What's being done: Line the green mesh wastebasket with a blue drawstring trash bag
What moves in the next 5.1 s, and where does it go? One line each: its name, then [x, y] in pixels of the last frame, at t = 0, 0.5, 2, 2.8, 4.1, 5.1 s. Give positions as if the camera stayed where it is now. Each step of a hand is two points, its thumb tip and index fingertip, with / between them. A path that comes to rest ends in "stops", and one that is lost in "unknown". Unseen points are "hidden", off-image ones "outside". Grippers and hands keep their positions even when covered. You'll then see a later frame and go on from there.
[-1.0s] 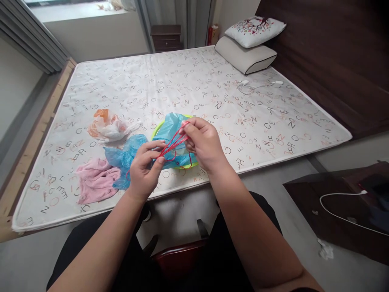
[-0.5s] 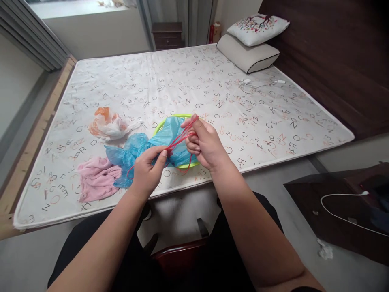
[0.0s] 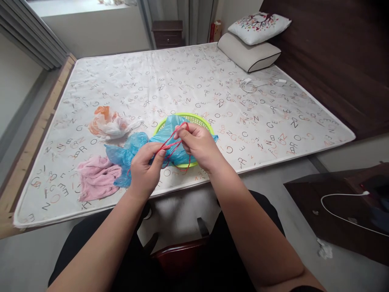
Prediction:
blue trash bag with red drawstring: [176, 142] [177, 145] [170, 153] [173, 148] [178, 148] [178, 144]
left hand: [164, 151]/[169, 149] [160, 147]/[164, 155] [151, 141]/[157, 142] [185, 165]/[187, 162] [169, 151]/[170, 159] [162, 147]/[165, 154]
right hand: [173, 124]/[176, 135] [175, 127]/[175, 132] [168, 134]/[167, 122] [183, 119]/[185, 122] [184, 129]/[184, 128] [173, 151]/[165, 149]

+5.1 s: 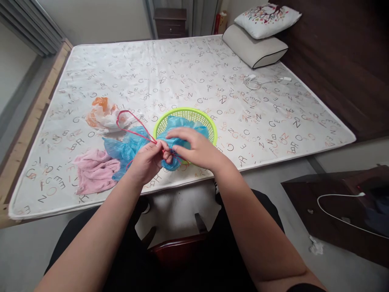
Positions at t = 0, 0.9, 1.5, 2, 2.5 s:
blue trash bag with red drawstring: [180, 140] [177, 145] [180, 140] [175, 140] [182, 116]
left hand: [163, 141]/[166, 149] [172, 158]/[181, 162] [158, 149]/[155, 137] [149, 167]/[144, 151] [157, 171]/[157, 158]
right hand: [175, 146]/[167, 144] [180, 125]/[178, 137] [190, 129]/[196, 108] [183, 158]/[175, 135] [198, 92]/[198, 84]

